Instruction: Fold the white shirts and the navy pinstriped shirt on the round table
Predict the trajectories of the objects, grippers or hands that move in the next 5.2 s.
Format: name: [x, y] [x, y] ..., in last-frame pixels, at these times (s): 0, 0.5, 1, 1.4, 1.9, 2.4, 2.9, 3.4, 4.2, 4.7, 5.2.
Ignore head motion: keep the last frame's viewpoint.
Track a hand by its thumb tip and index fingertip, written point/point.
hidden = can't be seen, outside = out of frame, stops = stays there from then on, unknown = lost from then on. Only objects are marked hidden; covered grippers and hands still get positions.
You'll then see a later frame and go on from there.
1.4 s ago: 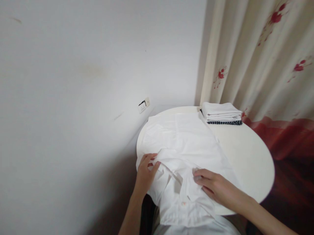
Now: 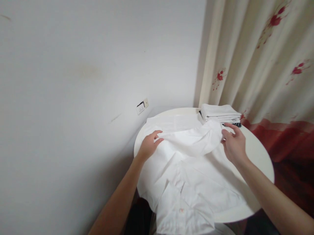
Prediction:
left hand: [162, 139]/[163, 132] [172, 164]/[177, 154] [145, 150]/[146, 145] [135, 174]/[139, 178] [134, 174]/[133, 171] [149, 148]/[150, 147] [144, 147]/[142, 149] [141, 147]/[140, 147] [155, 153]/[157, 145] [156, 154]/[157, 146] [133, 170]/[127, 166]
right hand: [221, 130]/[224, 125] [208, 134]/[211, 131] [205, 115]/[206, 110] [196, 110]/[197, 106] [201, 126]/[202, 124] [212, 121]/[208, 119] [198, 129]/[192, 126] [192, 132]/[194, 126] [193, 130]/[193, 125] [197, 152]/[192, 143] [199, 163]/[194, 154]

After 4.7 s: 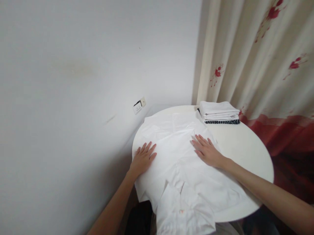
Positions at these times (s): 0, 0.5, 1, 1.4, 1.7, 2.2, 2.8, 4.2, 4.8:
white shirt: [181, 164] [179, 164] [179, 167] [179, 167] [178, 166] [179, 168] [177, 158] stops
left hand: [154, 154]/[155, 146] [131, 172]/[125, 168] [129, 190]/[131, 180] [127, 196]/[131, 192] [127, 208]/[132, 191] [136, 208]/[140, 206] [138, 189]/[132, 202] [140, 194]/[147, 184] [175, 197]/[177, 179]
right hand: [196, 151]/[191, 142] [198, 162]/[193, 153] [201, 173]/[193, 161] outside/[199, 203] [213, 222]/[195, 206] [206, 212]/[199, 207] [197, 176]/[198, 176] [226, 185]/[216, 177] [191, 185]/[186, 174]

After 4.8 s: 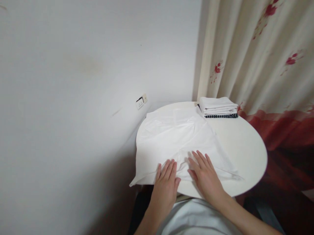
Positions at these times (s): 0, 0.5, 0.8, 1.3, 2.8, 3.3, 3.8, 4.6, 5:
left hand: [178, 179]/[180, 164] [154, 174]/[156, 172] [144, 180]/[143, 186] [142, 180]/[140, 188] [180, 193]/[184, 172] [166, 189]/[182, 171] [168, 186]/[183, 172] [137, 185]/[148, 174] [134, 186]/[140, 182]
right hand: [192, 169]/[188, 160] [207, 172]/[205, 167] [222, 176]/[222, 175] [222, 166]/[227, 173] [199, 189]/[194, 166] [222, 184]/[223, 162] [213, 182]/[211, 162] [222, 175]/[203, 168] [246, 179]/[224, 176]

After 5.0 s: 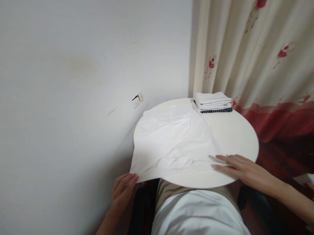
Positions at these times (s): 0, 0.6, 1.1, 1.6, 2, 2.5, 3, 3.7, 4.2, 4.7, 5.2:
white shirt: [173, 141] [174, 141] [174, 142] [174, 136] [173, 129] stops
left hand: [132, 182]/[138, 178] [130, 180]/[135, 177] [124, 181]/[128, 179] [118, 152]/[120, 160] [142, 125]/[139, 131] [145, 125]/[143, 129] [174, 122]/[171, 125] [153, 127]/[147, 130] [152, 126]/[147, 132] [170, 128]/[172, 121] [173, 133]/[174, 125]
right hand: [237, 168]/[216, 166] [236, 166]/[224, 165] [239, 168]/[231, 167] [235, 139]/[237, 146] [203, 118]/[207, 122] [200, 119]/[202, 123] [200, 119]/[201, 122] [200, 121]/[201, 124] [199, 121]/[200, 124] [199, 116]/[199, 115] [178, 132]/[178, 125]

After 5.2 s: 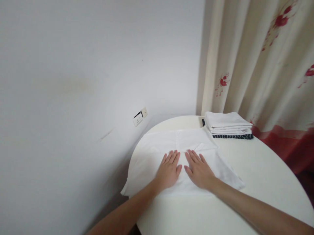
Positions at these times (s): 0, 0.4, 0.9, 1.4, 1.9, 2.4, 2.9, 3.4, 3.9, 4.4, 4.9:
white shirt: [180, 161] [178, 162] [178, 162] [177, 162] [177, 163] [178, 163] [179, 162] [179, 162] [178, 163] [180, 163] [192, 180]
left hand: [179, 166]/[180, 154] [141, 167]/[140, 159] [135, 173]/[132, 180] [130, 174]/[131, 173] [129, 181]/[129, 178] [169, 168]/[172, 156] [180, 163]/[178, 152] [156, 164]/[153, 154] [142, 181]/[144, 167] [129, 196]/[142, 185] [129, 207]/[145, 203]
right hand: [185, 166]/[185, 153] [211, 161]/[211, 150] [214, 160]/[214, 152] [214, 160]/[214, 152] [215, 160]/[214, 152] [193, 166]/[190, 154] [187, 165]/[188, 152] [207, 156]/[207, 147] [210, 171]/[203, 160] [238, 188]/[224, 179] [287, 223]/[263, 206]

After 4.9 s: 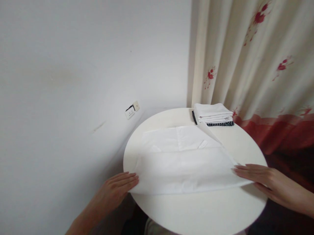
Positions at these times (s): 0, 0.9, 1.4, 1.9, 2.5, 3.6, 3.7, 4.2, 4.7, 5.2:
white shirt: [181, 160] [191, 167] [189, 168] [190, 168] [191, 169] [193, 170] [193, 171] [194, 177] [192, 155] [190, 156]
left hand: [126, 186]/[141, 181] [143, 158]/[146, 153] [152, 151]/[149, 158] [188, 180]/[192, 165] [193, 186]/[195, 170] [137, 202]/[146, 184] [130, 200]/[145, 185] [128, 198]/[135, 195] [147, 135]/[146, 134] [156, 140]/[155, 138]
right hand: [250, 182]/[234, 173] [246, 176]/[237, 166] [229, 158]/[228, 159] [202, 176]/[195, 161] [208, 179]/[210, 161] [261, 217]/[245, 198] [262, 215]/[246, 198] [285, 217]/[265, 204] [242, 137]/[241, 136] [228, 141]/[230, 143]

